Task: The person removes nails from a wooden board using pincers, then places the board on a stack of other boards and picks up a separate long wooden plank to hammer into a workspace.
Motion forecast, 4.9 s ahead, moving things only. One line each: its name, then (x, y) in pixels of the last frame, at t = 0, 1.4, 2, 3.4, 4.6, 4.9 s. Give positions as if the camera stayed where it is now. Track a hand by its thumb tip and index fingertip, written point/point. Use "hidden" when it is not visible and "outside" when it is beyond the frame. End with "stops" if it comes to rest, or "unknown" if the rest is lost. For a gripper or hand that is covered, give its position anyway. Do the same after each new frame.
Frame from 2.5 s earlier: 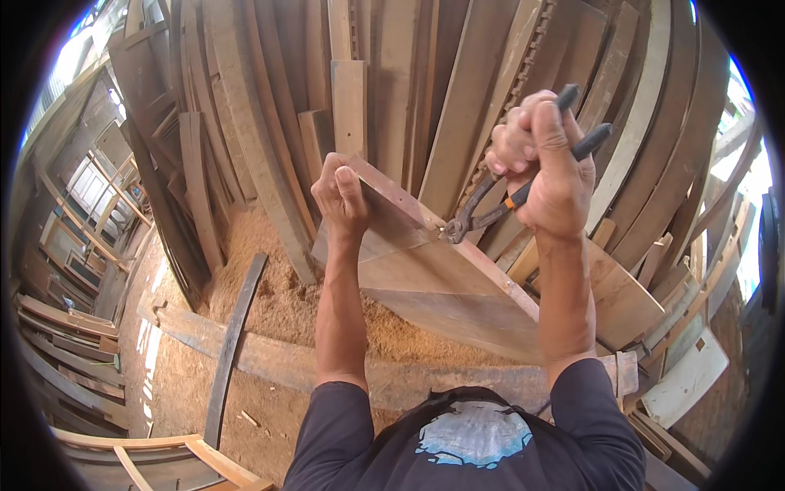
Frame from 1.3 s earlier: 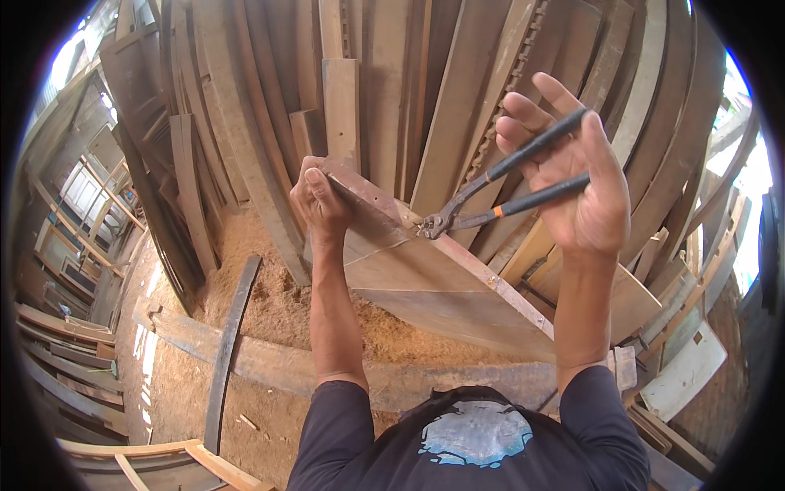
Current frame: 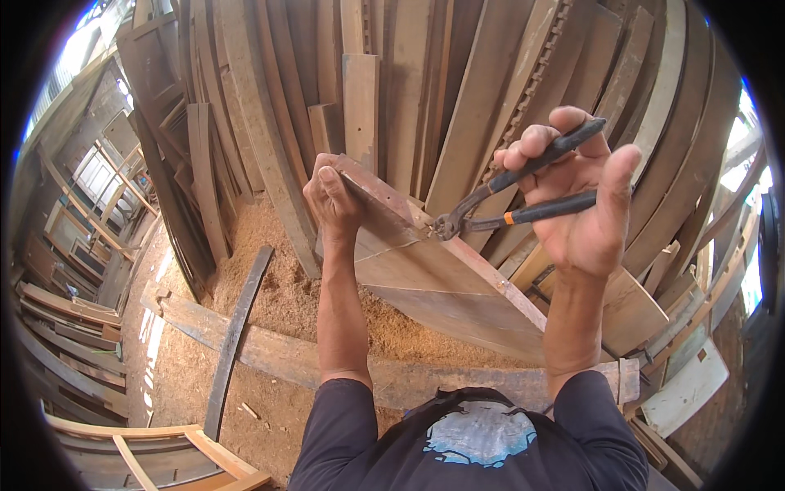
black-handled metal pincers: (500, 203) (494, 179) (489, 182) (507, 181) (522, 182) (500, 177)
wide wooden board with nails: (429, 273) (432, 264) (428, 258) (439, 251) (454, 274) (461, 272)
left hand: (320, 166)/(347, 171) (329, 149)/(354, 157) (322, 149)/(348, 155) (339, 143)/(362, 150) (312, 156)/(339, 160) (321, 161)/(341, 161)
right hand: (641, 157)/(558, 110) (593, 92)/(519, 74) (609, 120)/(544, 79) (587, 142)/(539, 96) (541, 49)/(522, 93) (471, 34)/(480, 81)

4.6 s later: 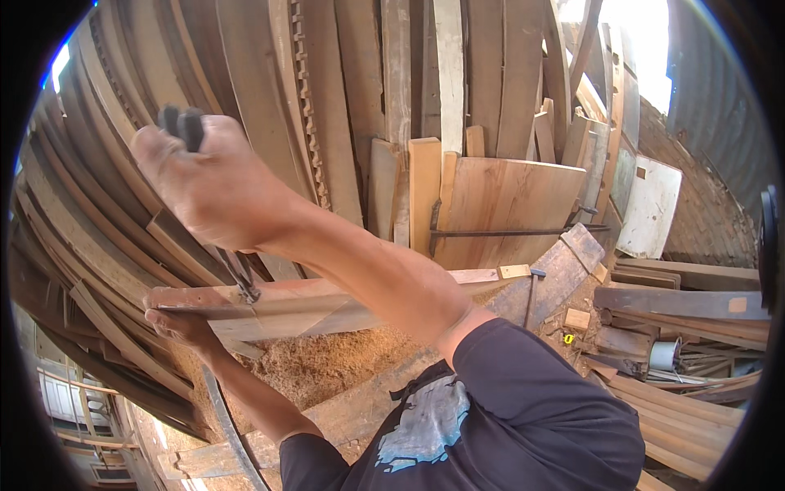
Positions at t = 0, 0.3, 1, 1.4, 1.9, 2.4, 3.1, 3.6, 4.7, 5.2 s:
black-handled metal pincers: (233, 264) (225, 264) (197, 231) (229, 252) (231, 225) (253, 234) (229, 248) (209, 285) (198, 241) (247, 193)
wide wooden board with nails: (325, 307) (325, 306) (245, 340) (255, 338) (306, 308) (254, 337) (198, 400) (232, 376) (183, 376) (195, 373)
left hand: (144, 315)/(168, 291) (150, 315)/(170, 291) (147, 299)/(172, 278) (146, 298)/(172, 281) (153, 291)/(174, 275) (154, 295)/(174, 277) (220, 291)/(179, 279) (266, 321)/(224, 298) (161, 305)/(188, 290) (164, 312)/(183, 295)
right hand: (146, 118)/(169, 178) (106, 168)/(135, 210) (121, 164)/(145, 170) (205, 208)/(212, 152) (234, 126)/(215, 117) (309, 101)/(242, 140) (144, 119)/(183, 161) (155, 201)/(165, 170) (114, 192)/(144, 209) (192, 146)/(202, 159)

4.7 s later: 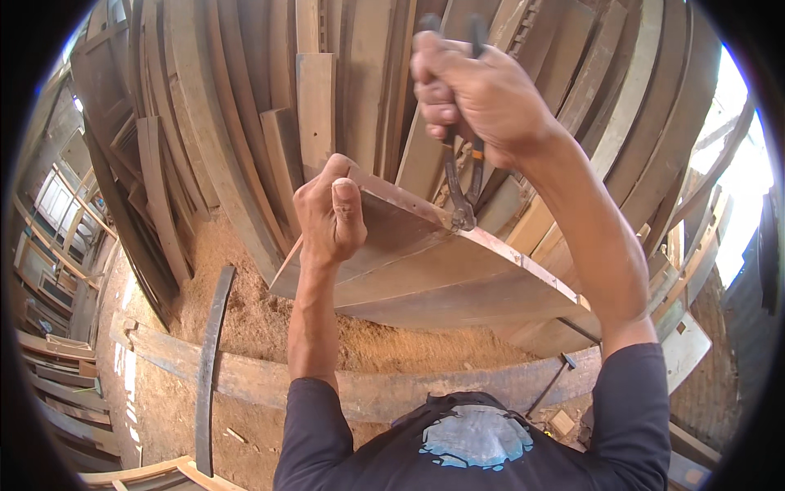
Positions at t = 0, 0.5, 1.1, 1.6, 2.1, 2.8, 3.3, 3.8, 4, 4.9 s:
black-handled metal pincers: (464, 157) (492, 154) (523, 249) (506, 256) (476, 280) (567, 283) (614, 357) (590, 319) (586, 296) (498, 242)
wide wooden board with nails: (435, 270) (424, 274) (514, 291) (459, 302) (459, 302) (417, 306) (447, 329) (423, 276) (441, 273) (441, 273)
left hand: (348, 179)/(352, 188) (329, 189)/(333, 189) (388, 218)/(385, 221) (368, 184)/(349, 177) (384, 186)/(348, 169) (223, 248)/(253, 203) (402, 372)/(375, 264) (329, 184)/(323, 171) (376, 165)/(388, 146) (448, 219)/(421, 142)
right hand: (412, 42)/(420, 85) (479, 81)/(466, 96) (571, 147)/(535, 151) (635, 199)/(577, 181) (632, 239)/(569, 247) (627, 228)/(601, 213) (680, 291)/(673, 279) (683, 293)/(665, 262) (693, 287)/(674, 253) (616, 227)/(568, 232)

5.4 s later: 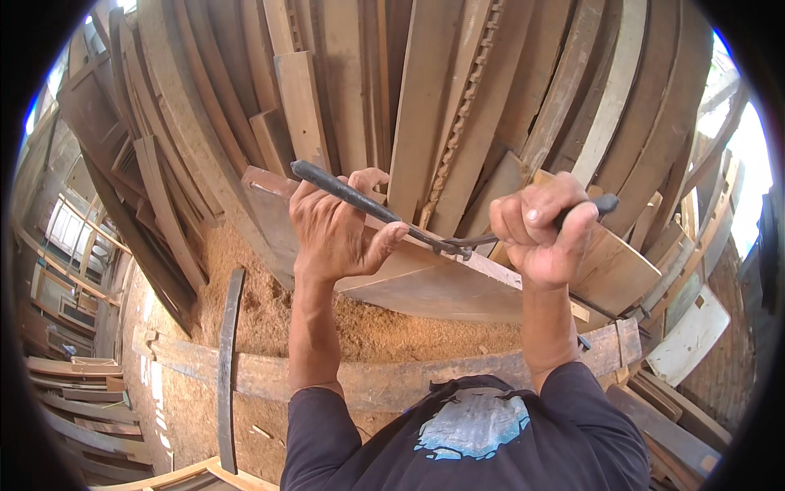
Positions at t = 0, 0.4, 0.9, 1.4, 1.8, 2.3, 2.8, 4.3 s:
black-handled metal pincers: (444, 243) (481, 251) (490, 249) (503, 240) (520, 265) (513, 252) (438, 186) (402, 214)
wide wooden board with nails: (411, 276) (427, 290) (419, 299) (422, 297) (427, 303) (427, 295) (402, 262) (371, 293)
left hand: (410, 218)/(387, 164) (450, 224)/(438, 162) (459, 255)/(452, 208) (469, 261)/(484, 201) (461, 263)/(481, 210) (346, 282)/(340, 208) (354, 180)/(337, 188) (348, 208)/(330, 180)
right hand: (608, 217)/(538, 220) (583, 183)/(541, 210) (562, 202)/(497, 150) (561, 202)/(504, 121) (626, 224)/(545, 173) (578, 155)/(543, 170) (409, 81)/(417, 102) (418, 99)/(390, 81)

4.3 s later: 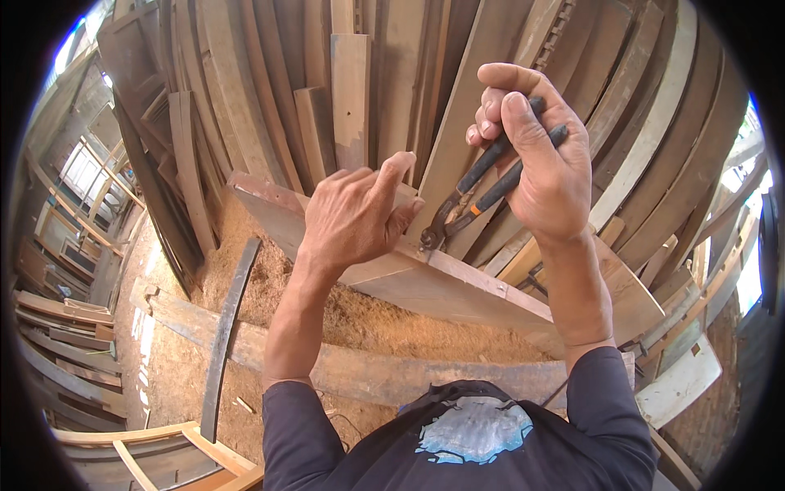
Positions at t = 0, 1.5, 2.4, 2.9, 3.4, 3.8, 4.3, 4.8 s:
black-handled metal pincers: (472, 199) (459, 235) (519, 236) (505, 227) (486, 213) (486, 236) (482, 254) (491, 247)
wide wooden board with nails: (411, 276) (407, 283) (446, 291) (440, 284) (415, 279) (411, 281) (399, 282) (401, 281)
left hand: (402, 188)/(388, 158) (437, 234)/(430, 217) (476, 266)/(478, 228) (461, 240)/(454, 197) (317, 243)/(308, 180) (211, 205)/(259, 194) (209, 211)/(249, 198) (210, 207)/(250, 195)
right hand: (511, 97)/(480, 75) (558, 115)/(494, 83) (610, 165)/(538, 108) (612, 199)/(520, 108) (520, 99)/(487, 113) (548, 137)/(491, 129) (596, 193)/(500, 180) (572, 203)/(495, 138)

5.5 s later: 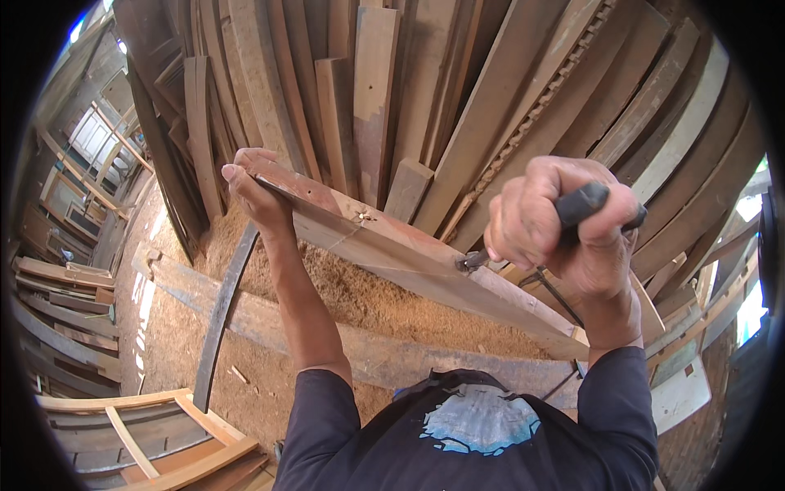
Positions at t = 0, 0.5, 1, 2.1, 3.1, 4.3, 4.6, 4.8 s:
black-handled metal pincers: (488, 255) (493, 199) (484, 179) (533, 209) (538, 209) (513, 157) (552, 236) (563, 253)
wide wooden board with nails: (411, 264) (422, 247) (431, 248) (436, 254) (442, 251) (432, 254) (428, 245) (472, 248)
left hand: (224, 169)/(269, 161) (243, 150)/(288, 149) (265, 139)/(305, 143) (246, 154)/(286, 156) (290, 135)/(325, 144) (260, 148)/(300, 156) (244, 131)/(272, 133) (370, 171)/(368, 112)
right hand: (647, 221)/(538, 241) (541, 64)/(504, 152) (442, 56)/(444, 125) (572, 84)/(549, 127) (577, 113)/(531, 110) (525, 85)/(505, 100) (584, 144)/(565, 152) (628, 169)/(604, 171)

